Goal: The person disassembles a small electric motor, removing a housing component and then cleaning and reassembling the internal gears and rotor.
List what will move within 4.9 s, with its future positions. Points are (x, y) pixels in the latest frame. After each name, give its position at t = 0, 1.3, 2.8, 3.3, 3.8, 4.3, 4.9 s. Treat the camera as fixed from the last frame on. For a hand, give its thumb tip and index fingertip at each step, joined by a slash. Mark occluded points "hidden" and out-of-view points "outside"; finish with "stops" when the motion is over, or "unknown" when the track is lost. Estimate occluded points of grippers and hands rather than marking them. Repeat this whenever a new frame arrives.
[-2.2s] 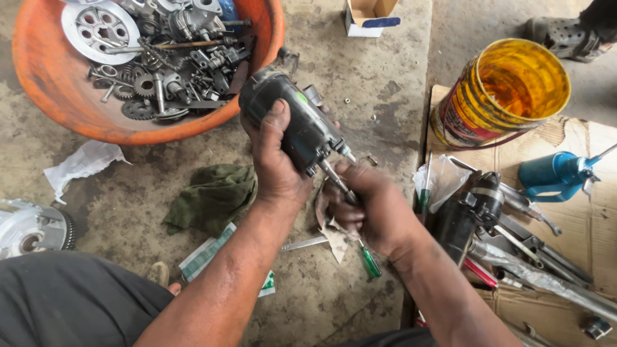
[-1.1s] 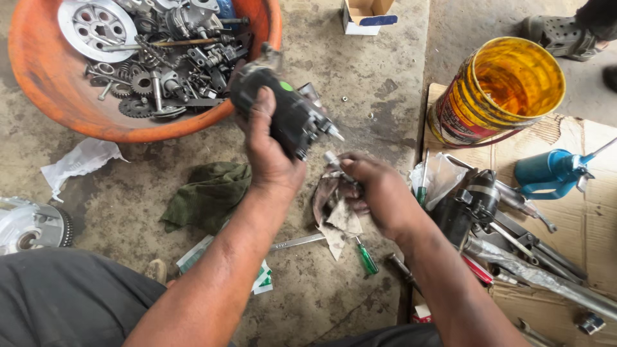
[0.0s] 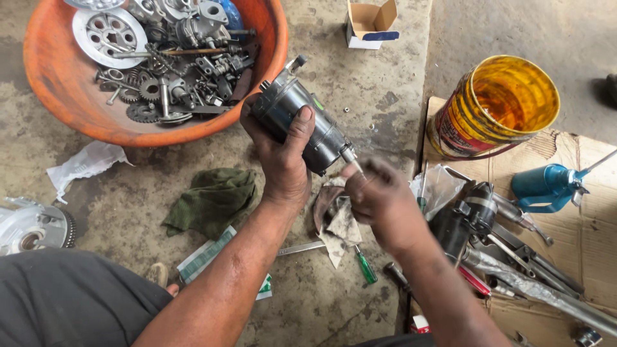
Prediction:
black starter motor with green sticker: (299, 120) (304, 125) (295, 140) (270, 120) (268, 119) (283, 126) (290, 127)
silver socket with extension: (354, 164) (358, 170) (348, 189) (367, 152) (359, 142) (334, 153) (338, 168)
dirty beige rag: (335, 220) (335, 220) (334, 186) (371, 188) (366, 177) (342, 164) (360, 220)
left hand: (305, 113)/(261, 89) (315, 117)/(274, 93) (242, 118)/(297, 101) (226, 104)/(261, 83) (228, 101)/(252, 91) (269, 101)/(263, 83) (277, 110)/(279, 92)
right hand: (361, 155)/(343, 180) (367, 152)/(358, 174) (341, 188)/(338, 171) (380, 171)/(359, 169) (365, 165)/(359, 173) (342, 171)/(350, 158) (350, 170)/(346, 180)

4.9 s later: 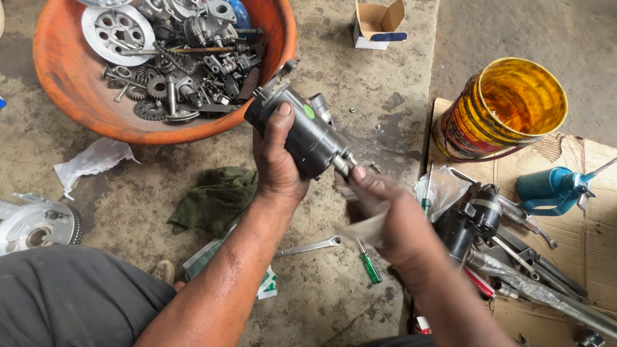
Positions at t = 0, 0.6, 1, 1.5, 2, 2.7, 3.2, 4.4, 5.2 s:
black starter motor with green sticker: (297, 127) (301, 124) (294, 126) (295, 129) (283, 124) (299, 128) (299, 129) (319, 141) (325, 142)
dirty beige rag: (366, 220) (368, 212) (358, 172) (357, 170) (374, 182) (365, 207) (372, 194) (367, 202) (368, 178)
left hand: (284, 109)/(286, 91) (290, 107)/(292, 92) (281, 106)/(283, 92) (281, 107)/(283, 93) (254, 99)/(277, 95) (276, 108)/(301, 98) (279, 109)/(308, 98) (298, 126)/(323, 105) (290, 117)/(320, 105)
right hand: (355, 170)/(351, 180) (368, 179)/(355, 175) (353, 177)/(354, 165) (376, 163)/(368, 161) (364, 179)/(363, 167) (346, 179)/(344, 174) (349, 168)/(348, 166) (359, 178)/(346, 179) (367, 179)/(353, 189)

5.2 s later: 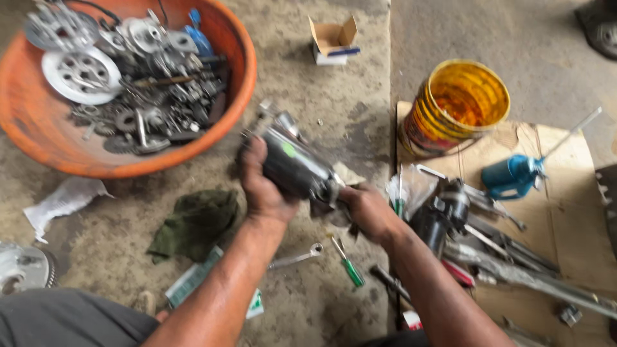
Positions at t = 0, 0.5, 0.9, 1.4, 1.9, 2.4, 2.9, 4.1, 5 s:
black starter motor with green sticker: (292, 164) (311, 183) (257, 155) (248, 153) (252, 156) (267, 163) (273, 148) (265, 140) (267, 144)
silver socket with extension: hidden hidden (311, 152) (310, 145) (310, 148) (330, 152) (340, 165) (321, 182) (322, 177)
dirty beige rag: (337, 193) (354, 182) (329, 235) (332, 244) stops
silver ring wrench: (294, 258) (294, 258) (294, 258) (320, 221) (340, 205) (336, 196) (383, 173) (302, 280) (417, 170)
left hand: (255, 144)/(285, 129) (275, 149)/(323, 153) (214, 132)/(266, 126) (199, 134)/(260, 133) (202, 137)/(263, 132) (218, 143)/(279, 134) (245, 119)/(272, 117) (255, 126)/(276, 116) (271, 117)/(266, 117)
right hand: (341, 192)/(329, 203) (355, 178)/(346, 167) (341, 239)/(337, 198) (363, 219)/(357, 214) (352, 180)/(352, 164) (363, 165)/(348, 151) (366, 178)/(352, 173) (355, 197)/(337, 195) (341, 203)/(335, 178)

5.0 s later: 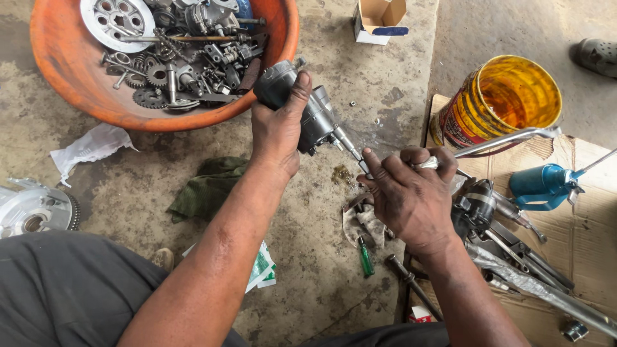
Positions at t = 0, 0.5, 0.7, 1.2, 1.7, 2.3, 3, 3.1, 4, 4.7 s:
black starter motor with green sticker: (297, 108) (305, 105) (309, 104) (306, 99) (306, 97) (308, 102) (305, 102) (305, 101) (302, 100) (306, 104)
silver socket with extension: (351, 149) (353, 158) (361, 153) (361, 145) (362, 142) (362, 153) (363, 143) (360, 145) (362, 137) (355, 152)
silver ring wrench: (477, 148) (396, 171) (337, 245) (464, 154) (480, 146) (409, 165) (473, 150) (473, 145) (463, 146) (435, 161)
small green-handled screwdriver: (365, 255) (365, 255) (352, 258) (362, 268) stops
left hand: (307, 78)/(298, 79) (324, 92)/(307, 84) (307, 85)/(322, 83) (311, 85)/(305, 77) (313, 78)/(309, 76) (321, 93)/(316, 86) (312, 81)/(307, 78) (316, 80)/(311, 80) (306, 82)/(304, 76) (317, 92)/(311, 76)
right hand: (368, 179)/(364, 152) (357, 186)/(354, 172) (394, 168)/(368, 179) (365, 177)/(371, 150) (371, 173)/(372, 145) (358, 183)/(364, 158) (368, 175)/(377, 142) (366, 180)/(370, 148) (371, 166)/(377, 139) (355, 185)/(360, 155)

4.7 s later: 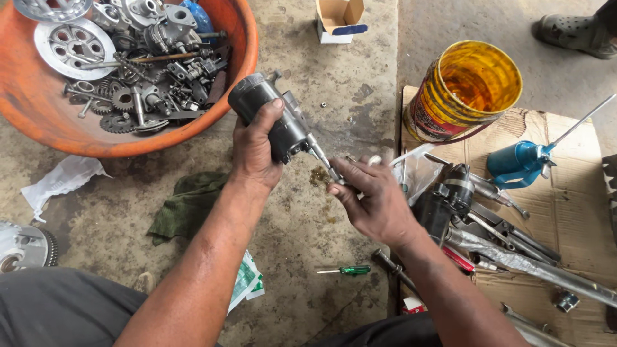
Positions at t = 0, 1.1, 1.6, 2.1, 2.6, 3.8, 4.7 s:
black starter motor with green sticker: (270, 118) (268, 116) (265, 116) (264, 111) (266, 114) (262, 113) (246, 107)
silver socket with extension: (323, 159) (321, 149) (337, 145) (301, 167) (297, 167) (292, 166) (306, 168)
silver ring wrench: (400, 159) (440, 148) (348, 204) (414, 143) (416, 155) (413, 147) (313, 241)
left hand: (278, 106)/(272, 90) (283, 101)/(270, 93) (257, 94)/(272, 90) (264, 91)/(268, 88) (276, 94)/(264, 90) (268, 92)/(262, 89) (237, 101)/(242, 79)
right hand: (328, 191)/(328, 161) (339, 181)/(330, 151) (369, 169)/(335, 162) (325, 199)/(315, 168) (338, 197)/(312, 168) (329, 199)/(306, 176) (345, 183)/(330, 191)

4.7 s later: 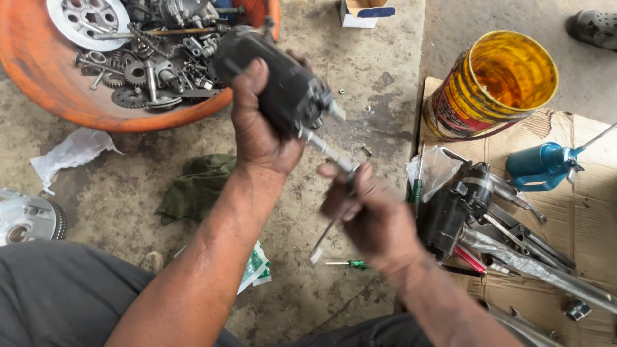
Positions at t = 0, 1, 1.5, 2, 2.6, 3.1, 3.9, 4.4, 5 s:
black starter motor with green sticker: (272, 82) (290, 93) (285, 105) (279, 96) (277, 92) (280, 94) (286, 97) (263, 82) (281, 93)
silver socket with extension: (328, 151) (325, 157) (320, 162) (333, 162) (323, 152) (314, 155) (315, 165) (322, 161) (308, 152)
silver ring wrench: (331, 227) (445, 138) (439, 166) (442, 153) (447, 132) (447, 148) (418, 154) (429, 145) (445, 133)
left hand: (265, 74)/(269, 53) (300, 70)/(290, 68) (306, 82)/(284, 83) (266, 87)/(285, 59) (281, 69)/(267, 54) (292, 71)/(260, 55) (288, 80)/(298, 71) (257, 62)/(267, 53) (285, 69)/(254, 52)
right hand: (368, 169)/(351, 176) (341, 187)/(342, 169) (344, 186)/(344, 163) (350, 190)/(339, 180) (338, 185)/(339, 154) (338, 191)/(325, 167) (329, 208)/(329, 176) (355, 172)/(337, 168) (334, 198)/(322, 165)

